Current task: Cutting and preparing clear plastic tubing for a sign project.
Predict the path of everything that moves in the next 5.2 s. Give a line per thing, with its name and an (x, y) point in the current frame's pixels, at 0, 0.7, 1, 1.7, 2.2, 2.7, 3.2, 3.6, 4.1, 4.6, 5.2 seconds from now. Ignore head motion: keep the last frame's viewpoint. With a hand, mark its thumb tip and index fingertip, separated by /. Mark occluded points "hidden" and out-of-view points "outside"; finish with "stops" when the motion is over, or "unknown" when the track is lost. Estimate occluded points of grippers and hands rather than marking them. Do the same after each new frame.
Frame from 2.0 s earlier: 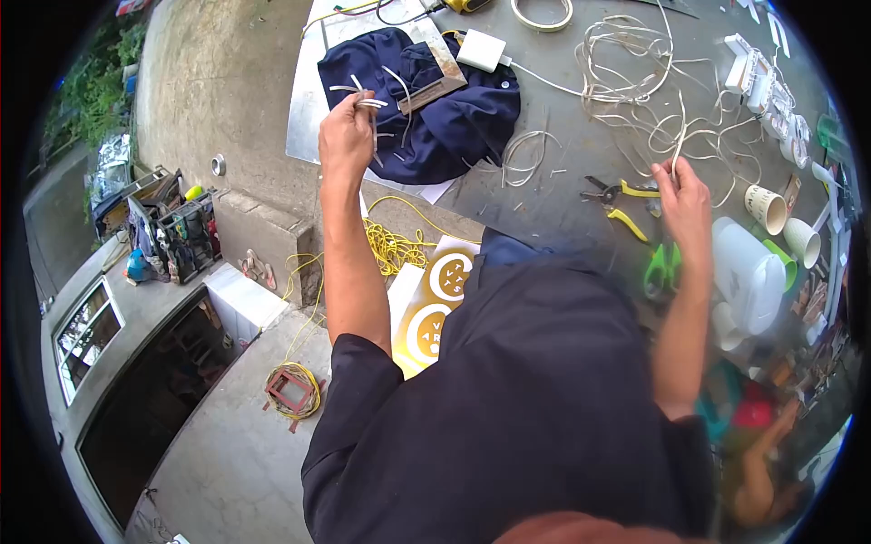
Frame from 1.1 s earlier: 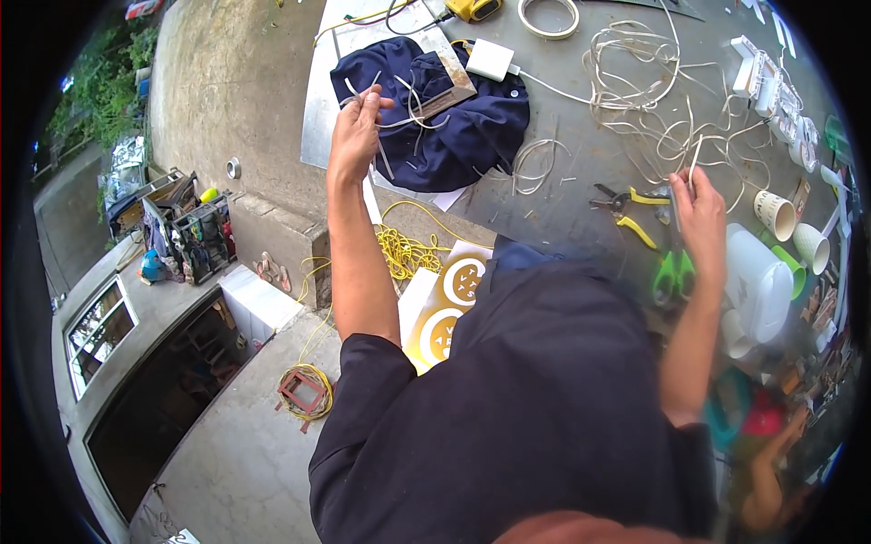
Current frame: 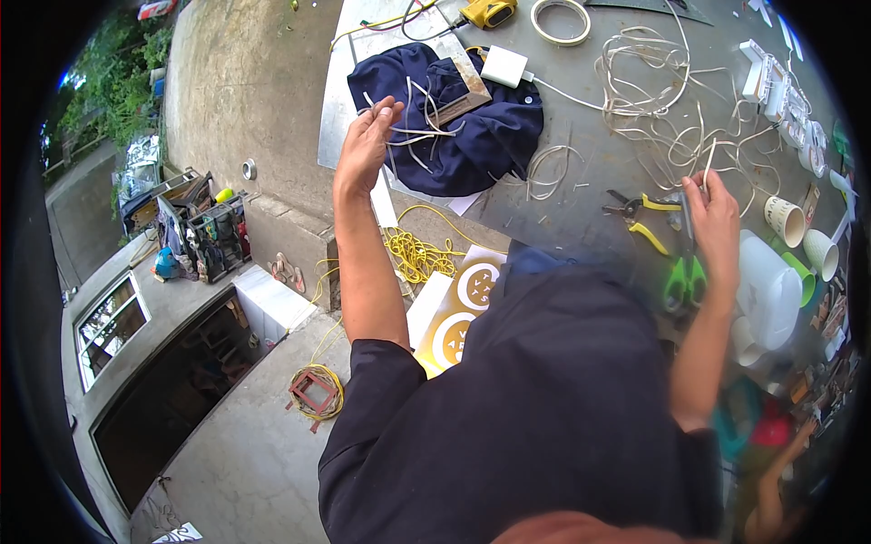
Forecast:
bunch of short clear tubing pieces: (395, 129) (398, 127) (399, 123) (422, 115) stops
small bunch of curved clear tubing pieces: (544, 170) (544, 170) (544, 170) (544, 170) (544, 170) (547, 160) (540, 175) (421, 103) stops
short clear tubing piece: (569, 147) (569, 147) (569, 147) (569, 147) (569, 147) (569, 147) (569, 147) (569, 147) (571, 148) (527, 119) (433, 88)
left hand: (385, 105)/(393, 98) (400, 100)/(398, 99) (397, 93)/(397, 112) (389, 95)/(379, 91) (420, 96)/(393, 82) (561, 183)/(550, 168) (550, 176)/(547, 171) (427, 107)/(430, 108) (547, 172)/(544, 158) (517, 155)/(515, 151) (533, 171)/(534, 165)

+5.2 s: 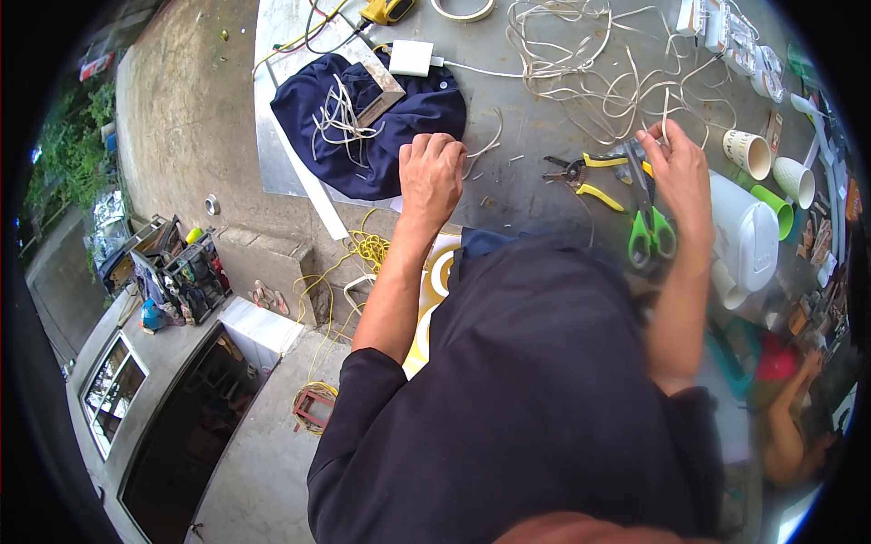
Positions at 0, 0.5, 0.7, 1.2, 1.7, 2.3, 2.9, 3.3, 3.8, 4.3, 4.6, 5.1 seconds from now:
long tangled clear tubing: (666, 102) (665, 100) (668, 100) (671, 105) (669, 110) (649, 135) (619, 164) (597, 177) (535, 149) (526, 113) (532, 182) (565, 279)
short clear tubing piece: (490, 143) (484, 124) (364, 108) (364, 115) (364, 115) hidden hidden hidden hidden hidden hidden hidden
short clear tubing piece: (471, 167) (471, 167) (471, 167) (500, 163) hidden hidden (738, 289) (716, 245) (380, 191) (294, 485) (490, 506) (463, 505)
left hand: (464, 155)/(463, 150) (456, 160)/(456, 152) (386, 139)/(364, 122) (494, 170)/(487, 168) (466, 160)/(458, 161) (522, 166)/(521, 138) (379, 128)/(449, 108) (424, 146)/(468, 130) (213, 192)/(249, 155) (210, 206)/(233, 161) (447, 167)/(472, 138) (488, 287)/(523, 254)
right hand: (645, 135)/(657, 141) (645, 130)/(657, 137) (647, 129)/(659, 136) (651, 133)/(662, 141) (651, 140)/(658, 147) (611, 207)/(610, 202) outside/(658, 543) (664, 538)/(671, 517) (633, 230)/(644, 224) (576, 214)/(586, 214) (598, 226)/(600, 226) (611, 391)/(627, 349)

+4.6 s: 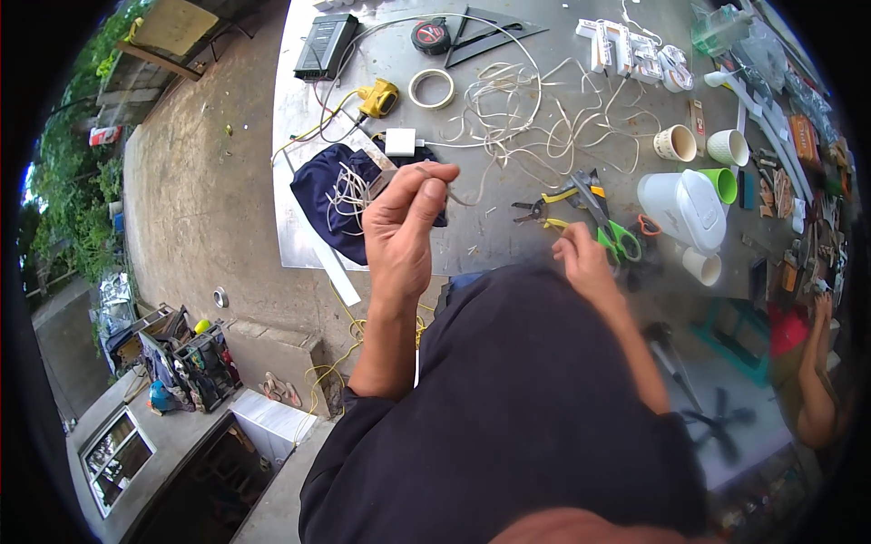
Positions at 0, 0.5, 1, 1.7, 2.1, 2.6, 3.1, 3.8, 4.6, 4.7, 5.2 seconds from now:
long tangled clear tubing: (483, 184) (494, 194) (430, 192) (428, 202) (425, 202) (403, 193) (398, 194) (378, 166) (336, 179) (335, 182) (326, 194)
short clear tubing piece: (455, 196) (484, 229) (406, 233) (418, 257) (410, 244) (398, 313) (391, 319) (321, 160) (241, 198) (233, 199) (231, 213)
left hand: (432, 181)/(444, 166) (460, 218)/(474, 196) (397, 246)/(410, 203) (410, 282)/(419, 236) (433, 261)/(441, 240) (464, 288)/(466, 280) (461, 285)/(460, 281) (348, 154)/(333, 152) (220, 213)/(189, 194) (197, 218)/(194, 191) (180, 236)/(174, 206)
right hand: (563, 242)/(564, 242) (550, 255)/(543, 219) (495, 258)/(480, 240) (495, 264)/(478, 248) (497, 250)/(491, 223) (466, 274)/(447, 253) (464, 271)/(452, 251) (406, 197)/(390, 150) (422, 189)/(414, 159) (425, 190)/(415, 163) (444, 202)/(438, 174)

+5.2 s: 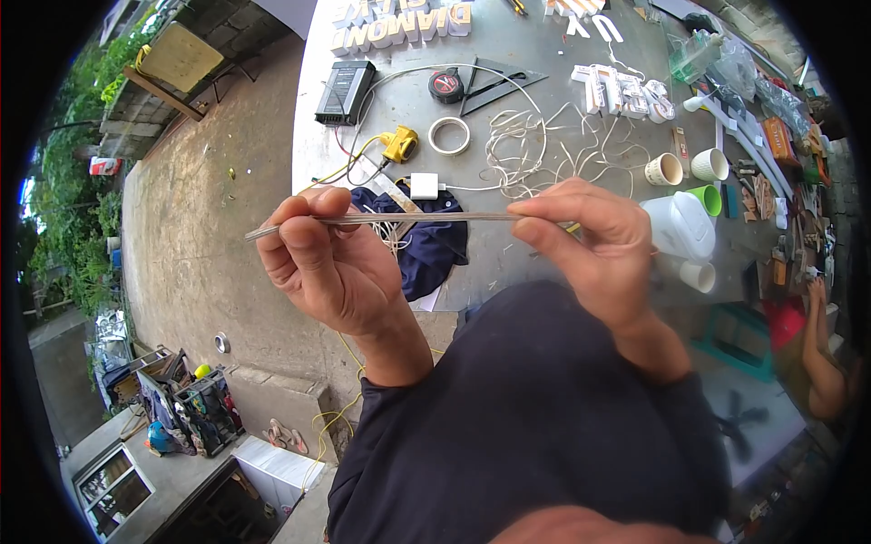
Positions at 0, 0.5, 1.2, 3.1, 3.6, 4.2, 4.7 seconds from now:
green-handled scissors: (588, 263) (588, 263) (588, 263) (600, 247) (609, 256) (644, 275) (580, 299)
long tangled clear tubing: (442, 216) (438, 203) (459, 190) (527, 208) (564, 215) (529, 195) (523, 199)
short clear tubing piece: (381, 218) (378, 209) (431, 181) (517, 232) (553, 234) (518, 214) (505, 223)
left hand: (283, 243)/(281, 212) (288, 238)/(283, 214) (386, 205)/(347, 190) (509, 234)/(513, 242) (541, 239)/(550, 247) (502, 222)/(516, 229) (488, 228)/(503, 238)
right hand: (521, 228)/(518, 206) (518, 209)/(522, 198) (494, 189)/(502, 182) (601, 265)/(614, 250) (617, 274)/(626, 250) (649, 298)/(620, 276) (577, 375)/(563, 291)

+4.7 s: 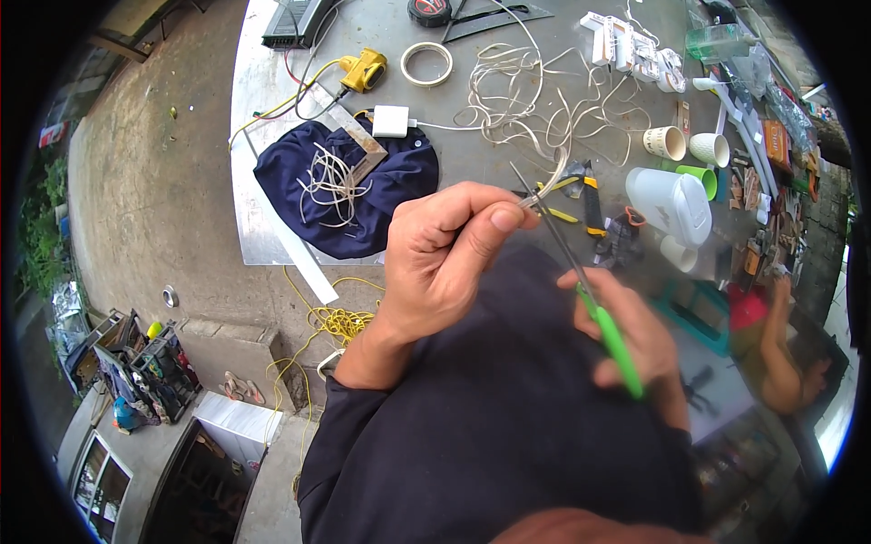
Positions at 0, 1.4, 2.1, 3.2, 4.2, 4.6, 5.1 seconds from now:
green-handled scissors: (585, 288) (568, 279) (569, 292) (563, 279) (633, 165) (635, 164) (626, 161)
long tangled clear tubing: (558, 174) (567, 200) (568, 218) (551, 215) (571, 194) stops
short clear tubing piece: (528, 203) (536, 234) (541, 246) (535, 270) (467, 191) (433, 187) (402, 184)
left hand: (505, 208)/(520, 221) (528, 236)/(524, 233) (532, 250)/(523, 274) (523, 237)/(523, 266) (477, 195)/(481, 187) (450, 186)/(453, 190) (402, 187)/(407, 190)
right hand: (588, 392)/(569, 279) (574, 392)/(559, 277) (581, 395)/(550, 289) (557, 360)/(552, 296) (586, 195)/(603, 161) stops

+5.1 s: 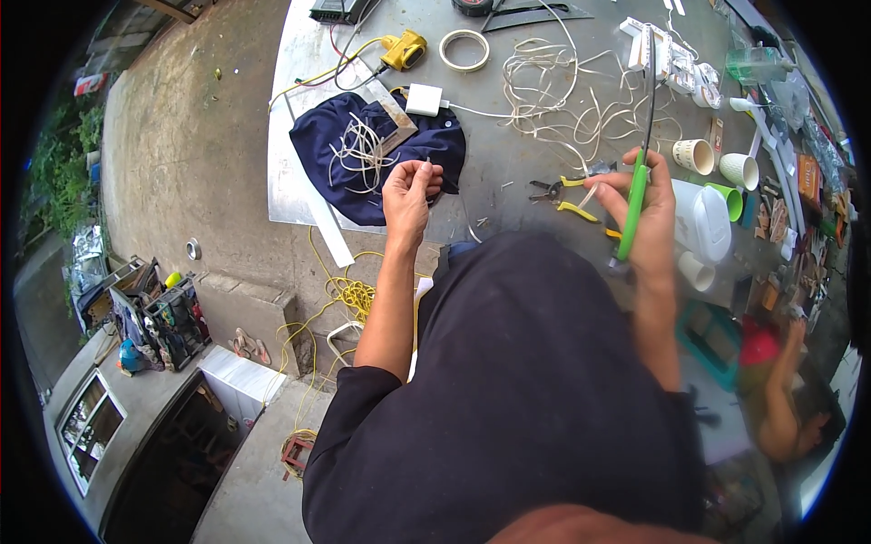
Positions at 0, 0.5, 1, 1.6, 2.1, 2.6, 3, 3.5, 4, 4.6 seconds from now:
green-handled scissors: (642, 158) (685, 156) (674, 164) (713, 191) (731, 189) (744, 216) (749, 219) (750, 218) (743, 212) (731, 170)
long tangled clear tubing: (589, 188) (584, 183) (633, 139) (661, 195) (673, 195) (677, 201) (679, 207) (679, 208) (674, 202) (675, 150)
short clear tubing piece: (427, 159) (554, 177) hidden hidden (669, 205) (674, 240) (676, 251) (677, 251) (676, 245) (665, 152)
left hand: (427, 162)/(432, 166) (550, 175)/(552, 162) (630, 175)/(634, 156) (682, 232)/(676, 224) (676, 208)/(681, 191) (679, 222)/(681, 193) (679, 230)/(685, 203) (683, 227)/(681, 210) (685, 221)/(677, 207) (689, 179)/(688, 159)
right hand: (601, 183)/(623, 156) (599, 172)/(645, 140) (621, 168)/(657, 150) (666, 216)/(677, 181) (675, 209)/(688, 174) (670, 220)/(706, 191) (673, 229)/(710, 196) (676, 231)/(711, 197) (679, 227)/(704, 193) (642, 194)/(689, 143)

